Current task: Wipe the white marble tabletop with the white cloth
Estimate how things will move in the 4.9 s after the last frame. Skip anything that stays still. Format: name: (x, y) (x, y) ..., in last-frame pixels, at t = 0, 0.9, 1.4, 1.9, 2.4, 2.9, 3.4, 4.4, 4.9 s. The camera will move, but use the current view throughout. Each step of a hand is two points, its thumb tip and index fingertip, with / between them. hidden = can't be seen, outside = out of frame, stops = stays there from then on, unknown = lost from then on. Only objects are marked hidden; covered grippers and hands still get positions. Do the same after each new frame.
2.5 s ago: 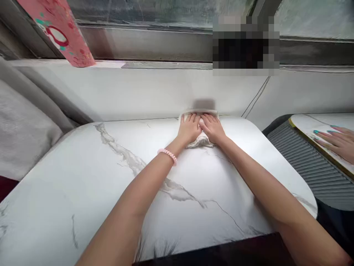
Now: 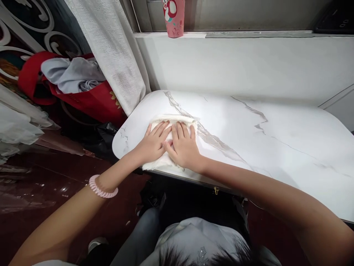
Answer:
white cloth: (170, 143) (162, 101) (156, 107) (149, 142) (176, 125) (199, 102) (209, 116) (232, 148) (243, 107)
left hand: (172, 141)/(173, 128) (161, 99)/(164, 94) (156, 106)/(158, 100) (150, 140)/(151, 128) (173, 122)/(174, 113) (200, 97)/(200, 91) (208, 115)/(208, 105) (236, 144)/(232, 129) (246, 104)/(246, 96)
right hand: (164, 141)/(172, 125) (157, 98)/(164, 91) (151, 105)/(159, 97) (143, 141)/(150, 125) (174, 122)/(175, 111) (200, 96)/(200, 90) (209, 114)/(209, 105) (235, 145)/(232, 129) (247, 103)/(245, 96)

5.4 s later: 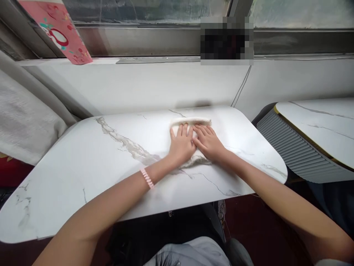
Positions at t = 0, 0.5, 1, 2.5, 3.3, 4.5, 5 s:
white cloth: (193, 141) (205, 168) (200, 120) (236, 157) (232, 121) (204, 141) (189, 118)
left hand: (194, 137)/(191, 127) (208, 166)/(201, 147) (204, 116)/(201, 110) (242, 154)/(235, 140) (234, 117)/(231, 111) (206, 136)/(203, 126) (189, 114)/(189, 109)
right hand: (192, 137)/(192, 128) (204, 169)/(200, 150) (202, 114)/(199, 111) (240, 151)/(233, 140) (235, 114)/(230, 110) (206, 133)/(202, 127) (192, 112)/(189, 108)

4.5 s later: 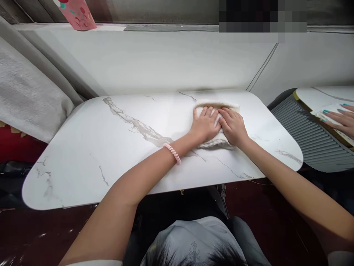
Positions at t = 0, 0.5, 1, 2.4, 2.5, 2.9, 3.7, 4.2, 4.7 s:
white cloth: (217, 126) (201, 102) (194, 110) (152, 108) (152, 106) (152, 108) (112, 175) (97, 138) (102, 111)
left hand: (220, 121)/(217, 111) (202, 97)/(201, 92) (196, 106)/(194, 98) (151, 103)/(153, 97) (151, 101)/(153, 94) (149, 104)/(150, 98) (107, 175)/(113, 155) (97, 134)/(98, 124) (101, 107)/(103, 101)
right hand: (221, 117)/(216, 111) (205, 95)/(201, 91) (199, 104)/(195, 98) (153, 101)/(151, 97) (153, 98)/(151, 95) (152, 102)/(149, 98) (107, 176)/(110, 156) (94, 134)/(95, 126) (97, 106)/(100, 104)

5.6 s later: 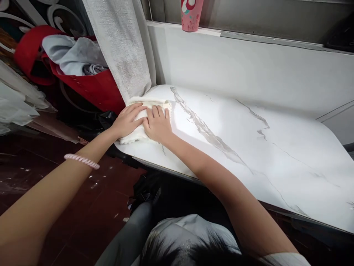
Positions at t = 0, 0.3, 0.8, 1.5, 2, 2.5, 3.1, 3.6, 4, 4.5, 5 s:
white cloth: (145, 119) (147, 134) (177, 110) (196, 101) (204, 127) (211, 151) (237, 122) (244, 110) (249, 129) (280, 173) (289, 140)
left hand: (144, 117)/(148, 108) (147, 129)/(149, 119) (178, 107)/(180, 100) (198, 97)/(199, 92) (205, 122)/(206, 113) (212, 147)/(211, 134) (241, 118)/(240, 111) (250, 106)/(248, 100) (254, 125)/(250, 115) (289, 172)/(282, 153) (301, 135)/(296, 125)
right hand: (144, 118)/(147, 109) (149, 130)/(149, 120) (180, 108)/(178, 101) (201, 98)/(199, 93) (209, 124)/(205, 115) (218, 151)/(214, 137) (244, 121)/(238, 113) (252, 108)/(247, 101) (255, 128)/(249, 118) (293, 170)/(279, 158) (295, 132)/(293, 122)

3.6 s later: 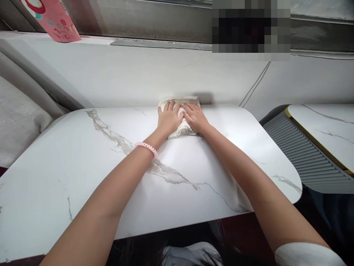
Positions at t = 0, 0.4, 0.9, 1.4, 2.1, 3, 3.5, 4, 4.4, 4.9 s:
white cloth: (180, 116) (187, 136) (219, 177) (224, 134) (231, 120) (254, 176) (199, 140) (191, 119) (190, 118) (188, 125)
left hand: (182, 112)/(181, 106) (187, 133)/(184, 122) (224, 174)/(217, 153) (228, 129)/(224, 119) (235, 116)/(230, 108) (259, 175)/(255, 155) (199, 135)/(197, 124) (191, 113)/(191, 106) (190, 111)/(190, 105) (188, 121)/(187, 112)
right hand: (185, 113)/(180, 107) (190, 135)/(184, 125) (227, 171)/(215, 161) (225, 126)/(222, 116) (234, 112)/(229, 107) (259, 169)/(254, 152) (199, 131)/(198, 122) (194, 110)/(191, 105) (193, 109)/(189, 105) (191, 119)/(189, 111)

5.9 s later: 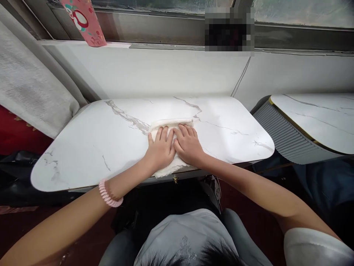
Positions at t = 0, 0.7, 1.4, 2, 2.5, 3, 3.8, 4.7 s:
white cloth: (174, 146) (165, 111) (161, 113) (138, 151) (111, 159) (111, 122) (113, 112) (87, 156)
left hand: (173, 142)/(172, 131) (164, 106)/(165, 101) (160, 110)/(160, 103) (138, 147)/(142, 133) (108, 157)/(113, 140) (106, 114)/(113, 110) (108, 105)/(112, 101) (80, 147)/(82, 138)
right hand: (176, 139)/(173, 130) (168, 104)/(165, 102) (164, 107)/(162, 102) (135, 143)/(144, 132) (104, 152)/(109, 137) (103, 113)/(109, 109) (104, 104)/(112, 99) (76, 149)/(83, 136)

